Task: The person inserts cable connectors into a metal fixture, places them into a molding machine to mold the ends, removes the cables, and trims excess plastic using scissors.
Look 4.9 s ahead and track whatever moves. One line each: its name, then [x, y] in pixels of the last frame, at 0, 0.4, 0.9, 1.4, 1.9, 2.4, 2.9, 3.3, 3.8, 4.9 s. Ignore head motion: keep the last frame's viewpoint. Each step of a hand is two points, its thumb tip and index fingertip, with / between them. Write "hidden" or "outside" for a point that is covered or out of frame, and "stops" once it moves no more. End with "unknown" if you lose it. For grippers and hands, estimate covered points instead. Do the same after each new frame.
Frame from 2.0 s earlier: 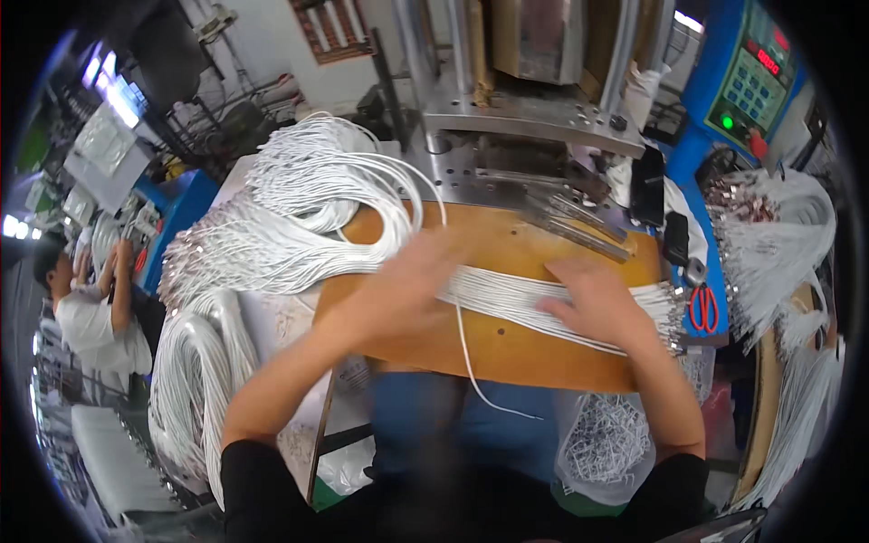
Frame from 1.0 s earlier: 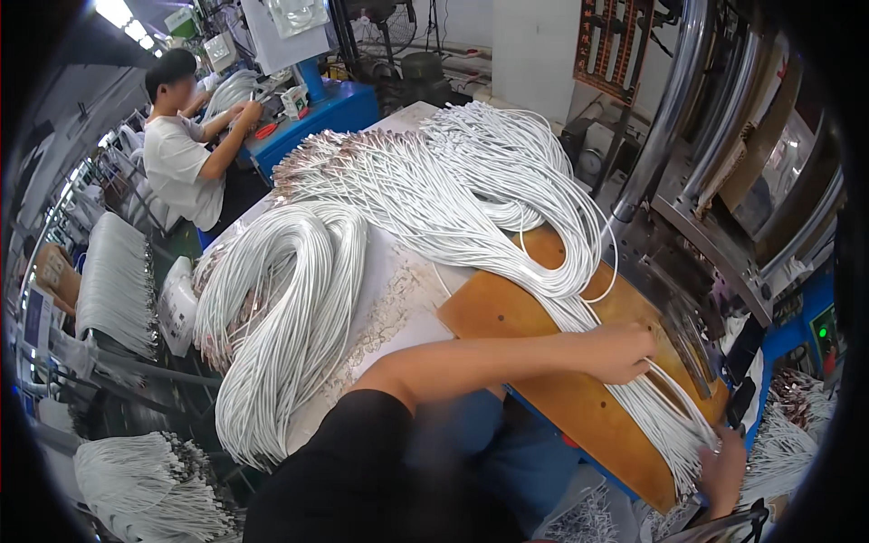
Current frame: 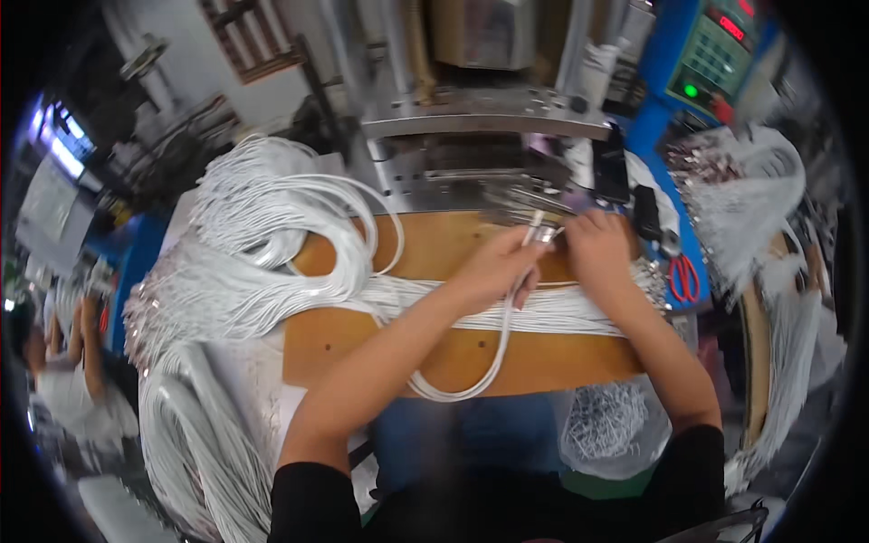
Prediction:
metal fixture bar: [527, 217] [562, 246] [536, 222] [529, 230] [537, 242] [540, 243] [556, 255] [525, 165] hidden hidden
small bunch of white cables: [478, 386] [499, 383] [508, 370] [501, 378] [497, 384] [506, 379] [515, 378] [538, 237] [505, 251] [494, 242]
left hand: [541, 241]/[549, 253] [548, 275]/[550, 280] [553, 286]/[550, 294] [554, 266]/[548, 283] [546, 260]/[535, 274] [527, 255]/[532, 270] [535, 289]/[522, 259] [561, 279]/[551, 274] [506, 181]/[501, 177] [457, 157]/[458, 132]
right hand: [573, 239]/[570, 228] [567, 251]/[556, 260] [568, 249]/[549, 237] [563, 255]/[550, 242] [562, 270]/[558, 252] [563, 270]/[559, 256] [599, 277]/[600, 265] [564, 170]/[564, 175] [539, 132]/[535, 123] [513, 154]/[502, 131]

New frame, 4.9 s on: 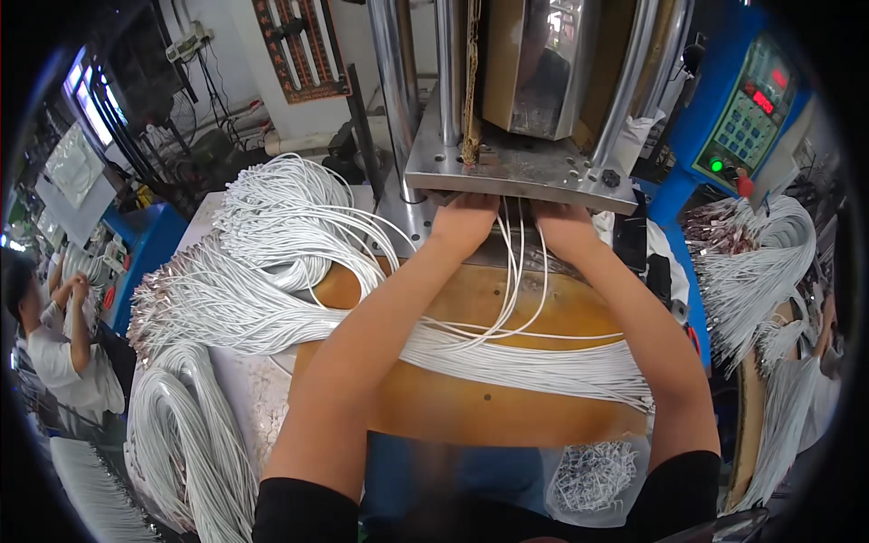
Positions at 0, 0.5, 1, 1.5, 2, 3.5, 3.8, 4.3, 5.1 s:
metal fixture bar: [575, 271] [575, 271] [575, 271] [575, 271] [575, 271] [575, 271] [575, 271] [580, 286] [557, 288]
small bunch of white cables: hidden hidden hidden hidden hidden [501, 446] [494, 419] [506, 425] [509, 431]
left hand: [488, 208]/[492, 183] [458, 410]/[465, 374] [397, 421]/[428, 396] [391, 421]/[419, 399] [553, 431]/[576, 379] [591, 399]/[582, 416] [584, 309]/[576, 330] [572, 336]/[578, 333] [574, 345]/[574, 349]
right hand: [541, 212]/[533, 187] [537, 146]/[524, 137] [589, 437]/[595, 388] [585, 430]/[588, 387] [546, 415]/[564, 340] [589, 357]/[583, 337] [603, 295]/[600, 265] [597, 303]/[584, 308] [593, 311]/[575, 299]

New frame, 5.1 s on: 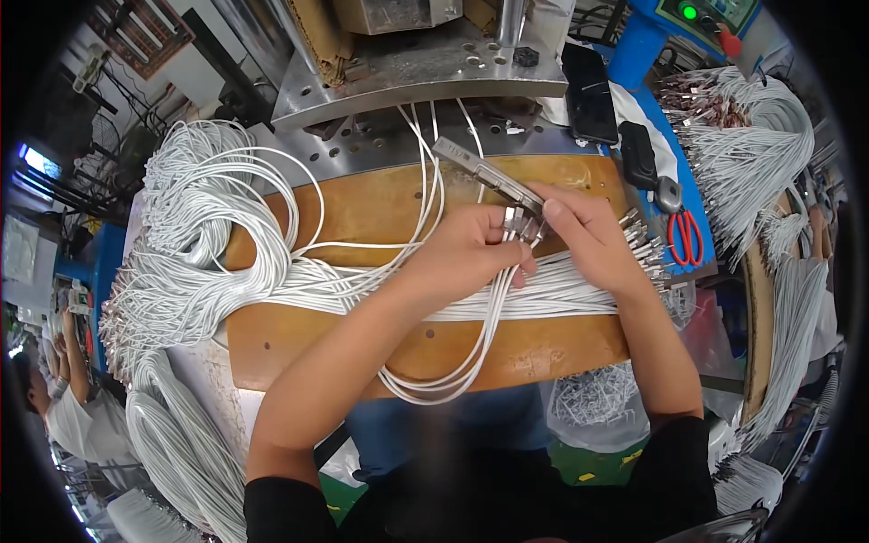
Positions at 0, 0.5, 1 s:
metal fixture bar: [492, 178] [508, 181] [514, 189]
left hand: [530, 250]/[532, 255] [523, 225]/[514, 249] [500, 216]/[501, 236]
right hand: [547, 201]/[522, 188] [543, 215]/[532, 202] [545, 227]/[541, 207]

